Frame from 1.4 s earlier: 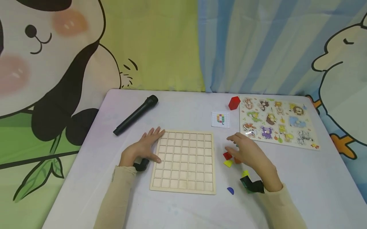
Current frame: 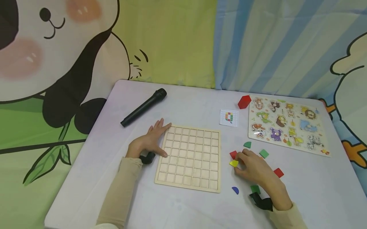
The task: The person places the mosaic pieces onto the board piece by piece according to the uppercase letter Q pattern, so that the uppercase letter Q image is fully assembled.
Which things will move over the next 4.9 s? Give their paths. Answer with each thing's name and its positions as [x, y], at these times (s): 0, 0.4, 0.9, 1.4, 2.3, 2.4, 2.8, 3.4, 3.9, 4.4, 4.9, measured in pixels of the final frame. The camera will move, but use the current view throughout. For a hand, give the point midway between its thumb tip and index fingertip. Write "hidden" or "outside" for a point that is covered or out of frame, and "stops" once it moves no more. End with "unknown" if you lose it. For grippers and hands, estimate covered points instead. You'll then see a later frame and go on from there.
yellow quarter-circle mosaic piece: [234, 163] [233, 163] [233, 162] [230, 159] [222, 154] [220, 154] [214, 151] [198, 144] [191, 140] [185, 137] [185, 138]
right hand: [234, 167] [234, 167] [233, 166] [230, 163] [223, 157] [221, 157] [215, 154] [199, 147] [191, 142] [186, 138] [185, 140]

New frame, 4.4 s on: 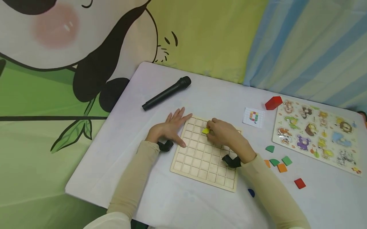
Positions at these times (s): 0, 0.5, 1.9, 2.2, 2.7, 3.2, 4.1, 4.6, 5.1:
red square mosaic piece: [254, 157] [254, 157] [254, 157] [254, 157] [255, 156] [256, 155] [254, 152] [246, 147] [234, 142]
right hand: [207, 132] [205, 134] [249, 146] [258, 156] [256, 156] [255, 159] [253, 155] [245, 150] [232, 145]

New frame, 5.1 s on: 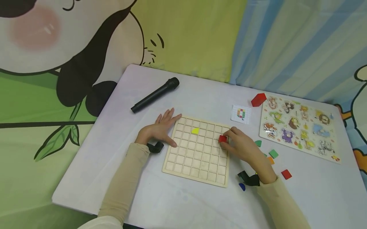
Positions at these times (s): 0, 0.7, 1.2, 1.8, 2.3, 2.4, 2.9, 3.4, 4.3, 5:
red square mosaic piece: [222, 139] [204, 132] stops
yellow quarter-circle mosaic piece: [259, 174] [259, 174] [259, 174] [259, 174] [259, 174] [259, 174] [259, 174] [259, 174] [252, 168] [249, 165]
right hand: [221, 142] [203, 134] [201, 134] [203, 134] [216, 135] [221, 137] [242, 149] [256, 164] [252, 174] [247, 167]

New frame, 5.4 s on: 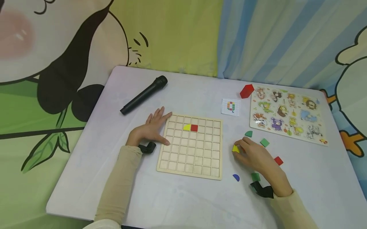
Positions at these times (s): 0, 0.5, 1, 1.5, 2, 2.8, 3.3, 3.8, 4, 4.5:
yellow quarter-circle mosaic piece: [236, 149] [224, 140] [212, 134] [201, 128] stops
right hand: [234, 152] [223, 143] [210, 135] [200, 130] [199, 131] [201, 130] [224, 137] [242, 149] [244, 153] [246, 153]

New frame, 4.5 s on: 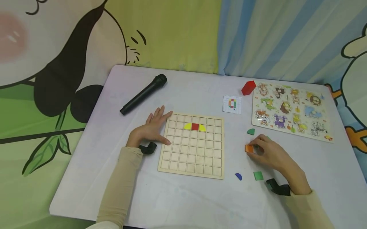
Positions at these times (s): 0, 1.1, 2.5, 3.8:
orange square mosaic piece: [249, 148] [225, 137] [187, 132] [187, 133]
right hand: [248, 151] [223, 140] [185, 134] [187, 136]

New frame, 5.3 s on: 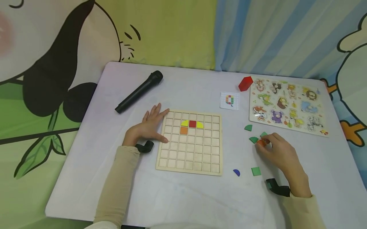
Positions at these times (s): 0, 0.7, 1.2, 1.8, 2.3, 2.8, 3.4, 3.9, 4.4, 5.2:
orange square mosaic piece: [262, 143] [262, 143] [252, 139] [224, 135] [201, 134] [185, 137] stops
right hand: [259, 145] [263, 147] [252, 143] [225, 138] [201, 138] [186, 139] [184, 140] [183, 141] [185, 139] [230, 133]

